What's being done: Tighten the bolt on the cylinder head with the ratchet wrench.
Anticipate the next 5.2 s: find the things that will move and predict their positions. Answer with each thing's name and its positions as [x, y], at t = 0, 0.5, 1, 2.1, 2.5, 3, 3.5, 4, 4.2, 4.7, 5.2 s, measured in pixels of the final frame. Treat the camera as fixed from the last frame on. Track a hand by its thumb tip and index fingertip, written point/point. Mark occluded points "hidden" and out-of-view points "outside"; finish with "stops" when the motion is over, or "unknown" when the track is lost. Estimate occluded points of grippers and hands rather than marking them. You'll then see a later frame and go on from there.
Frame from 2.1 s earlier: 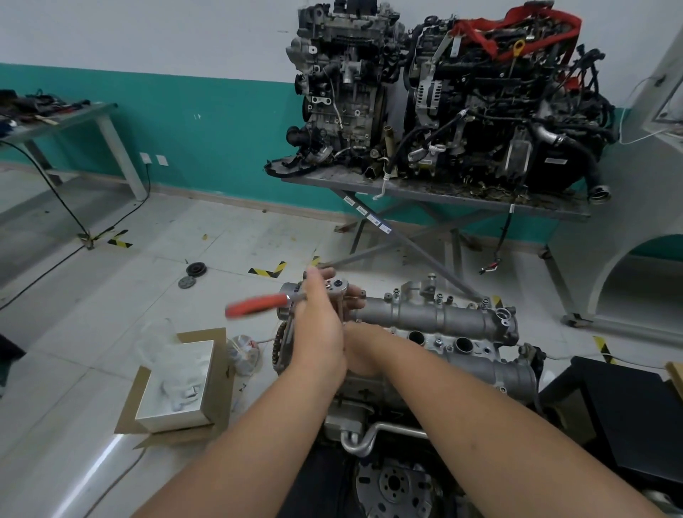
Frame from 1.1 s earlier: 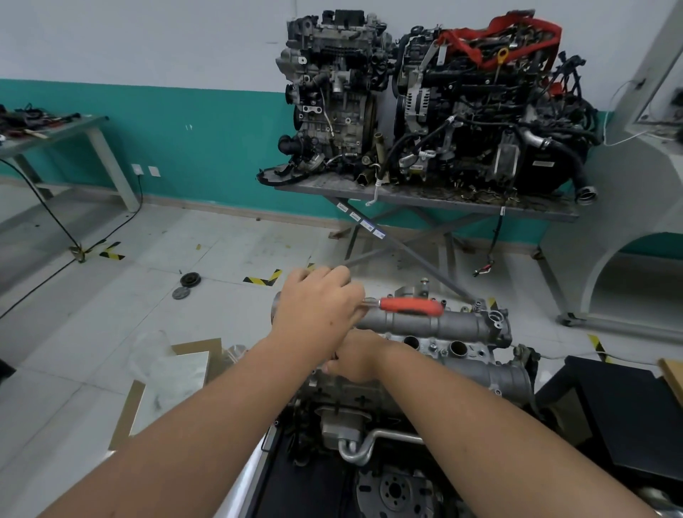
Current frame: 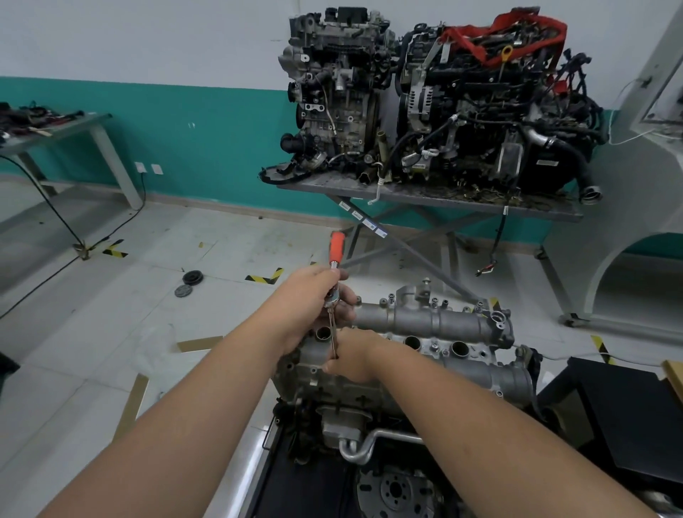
red-handled ratchet wrench with extension: [335, 269] [378, 282] [299, 325] [366, 319] [352, 269] [380, 313] [297, 327] [314, 270] [323, 265] [373, 312] [309, 328]
left hand: [335, 272]/[347, 275] [372, 280]/[352, 285] [317, 267]/[346, 266] [365, 302]/[336, 305] [322, 273]/[334, 282] [370, 316]/[361, 310] [317, 271]/[341, 279] [336, 270]/[345, 280] [337, 282]/[337, 294] [372, 302]/[343, 313] [325, 277]/[349, 272]
right hand: [323, 363]/[335, 363] [325, 363]/[333, 354] [331, 360]/[334, 354] [330, 361]/[332, 348] [325, 364]/[331, 365] [326, 365]/[335, 364] [328, 360]/[330, 361] [324, 364]/[335, 366] [323, 364]/[337, 364] [330, 359]/[334, 356] [329, 362]/[333, 353]

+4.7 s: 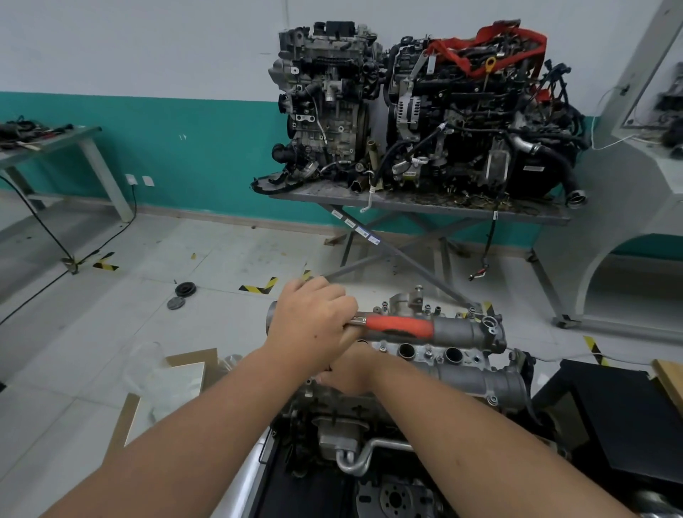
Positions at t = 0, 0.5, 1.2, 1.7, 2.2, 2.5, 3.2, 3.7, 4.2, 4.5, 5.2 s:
red-handled ratchet wrench with extension: [366, 321] [302, 340] [308, 281] [311, 291] [315, 292] [313, 291] [422, 207] [441, 214] [434, 213] stops
left hand: [364, 312]/[335, 323] [317, 288]/[340, 283] [329, 281]/[334, 300] [322, 301]/[336, 303] [328, 308]/[334, 307] [333, 306]/[345, 305] [452, 218]/[462, 223] [478, 222]/[480, 227] [471, 219]/[472, 225] [463, 213]/[464, 219] [461, 218]/[462, 226]
right hand: [324, 370]/[328, 366] [323, 372]/[328, 363] [318, 376]/[327, 366] [327, 366]/[333, 355] [332, 366]/[335, 367] [328, 363]/[332, 367] [428, 292]/[429, 293] [441, 293]/[442, 298] [435, 293]/[436, 297] [424, 290]/[425, 294] [425, 296]/[425, 298]

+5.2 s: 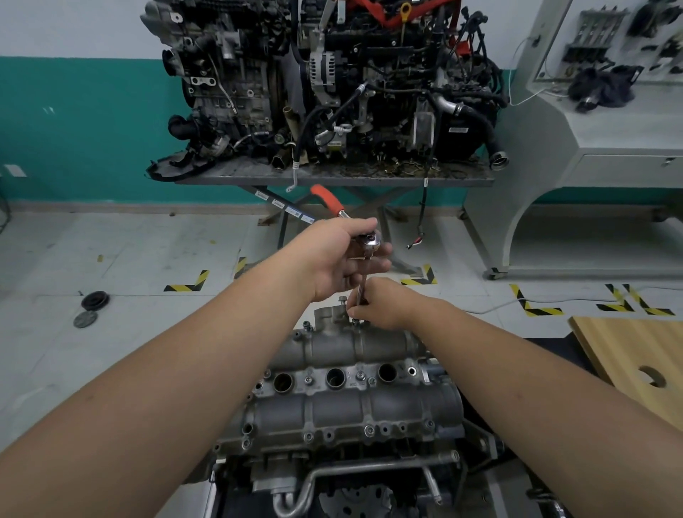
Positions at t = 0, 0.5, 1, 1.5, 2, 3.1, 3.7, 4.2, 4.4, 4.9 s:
red-handled ratchet wrench with extension: [343, 214] [362, 212] [387, 220] [377, 260] [343, 271] [308, 248] [389, 251] [351, 271] [324, 255] [369, 219]
left hand: [375, 225]/[376, 238] [384, 223]/[388, 240] [370, 276]/[366, 268] [364, 305]/[356, 316] [364, 309]/[358, 312] [360, 308]/[355, 315] [360, 307]/[357, 313] [360, 310]/[349, 320] [360, 307]/[359, 310] [363, 309]/[359, 323]
right hand: [350, 311]/[349, 314] [374, 217]/[366, 245] [350, 228]/[348, 231] [351, 242]/[341, 229] [334, 246]/[350, 251] [337, 256]/[354, 262] [352, 218]/[333, 216] [339, 247]/[339, 242] [332, 254]/[344, 241] [345, 232]/[345, 234]

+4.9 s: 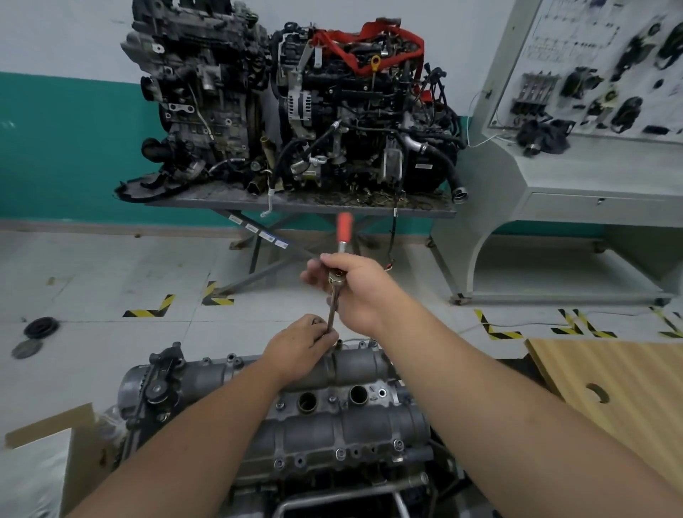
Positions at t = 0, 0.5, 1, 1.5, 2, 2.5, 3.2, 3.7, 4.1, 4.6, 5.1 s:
red-handled ratchet wrench with extension: [343, 246] [330, 293] [295, 275] [386, 268] [302, 283] [292, 264] [345, 243] [375, 268] [317, 299] [293, 267] [377, 260]
left hand: [336, 332]/[331, 346] [333, 333]/[326, 335] [327, 332]/[337, 331] [326, 334]/[337, 332] [323, 332]/[336, 335] [326, 332]/[337, 332] [327, 333]/[337, 333] [328, 334]/[337, 335] [330, 327]/[343, 318] [328, 333]/[337, 335] [328, 332]/[338, 335]
right hand: [320, 257]/[320, 259] [316, 267]/[309, 256] [312, 267]/[304, 252] [340, 247]/[346, 247] [324, 278]/[319, 268] [304, 258]/[319, 266] [333, 256]/[328, 250] [333, 270]/[352, 265] [328, 293]/[310, 276] [311, 264]/[311, 261] [335, 250]/[337, 249]

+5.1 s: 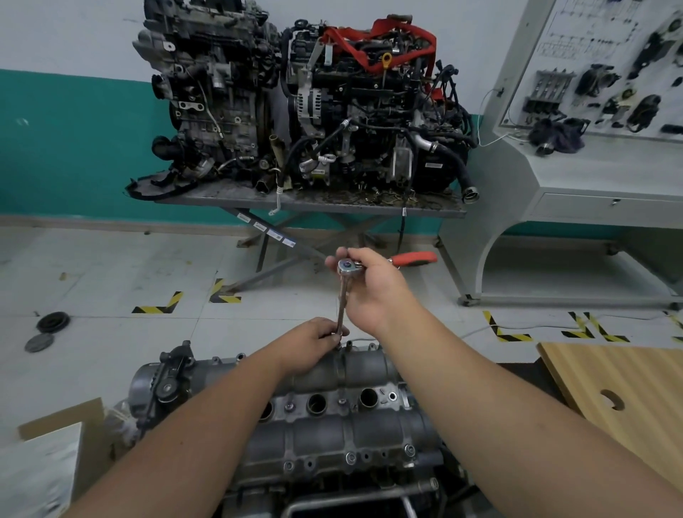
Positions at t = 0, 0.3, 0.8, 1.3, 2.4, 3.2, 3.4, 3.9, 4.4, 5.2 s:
red-handled ratchet wrench with extension: [390, 261] [341, 300] [305, 274] [363, 248] [303, 267] [380, 285] [359, 295] [305, 272] [376, 252] [306, 281]
right hand: [347, 250]/[350, 250] [331, 274]/[317, 257] [319, 269]/[315, 246] [329, 255]/[333, 256] [320, 265]/[319, 254] [343, 256]/[337, 245] [339, 274]/[332, 252] [321, 268]/[319, 244] [341, 257]/[344, 253] [319, 282]/[318, 244]

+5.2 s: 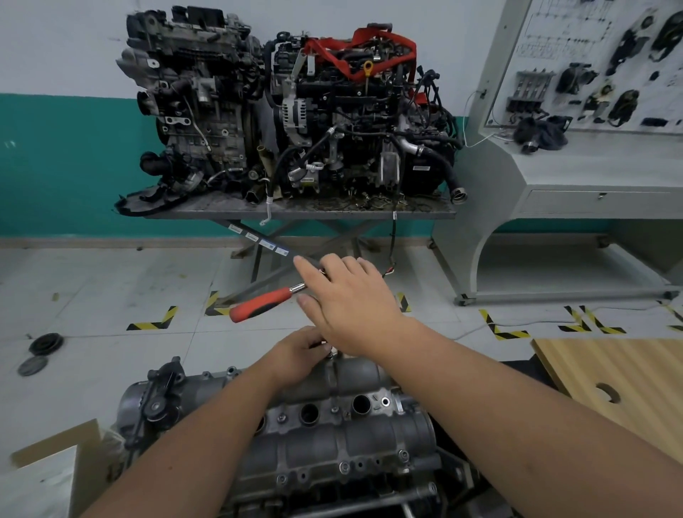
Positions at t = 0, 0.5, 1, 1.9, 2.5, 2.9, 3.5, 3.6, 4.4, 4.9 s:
red-handled ratchet wrench with extension: [292, 290] [297, 261] [375, 281] [287, 284] [378, 281] [310, 304] [291, 269] [306, 255] [308, 302] [289, 275]
right hand: [303, 292]/[301, 254] [311, 263]/[312, 280] [341, 253]/[330, 249] [298, 279]/[299, 270] [347, 253]/[339, 242] [326, 288]/[318, 278] [307, 268]/[315, 274] [316, 260]/[318, 274] [320, 284]/[313, 269] [304, 274]/[310, 267]

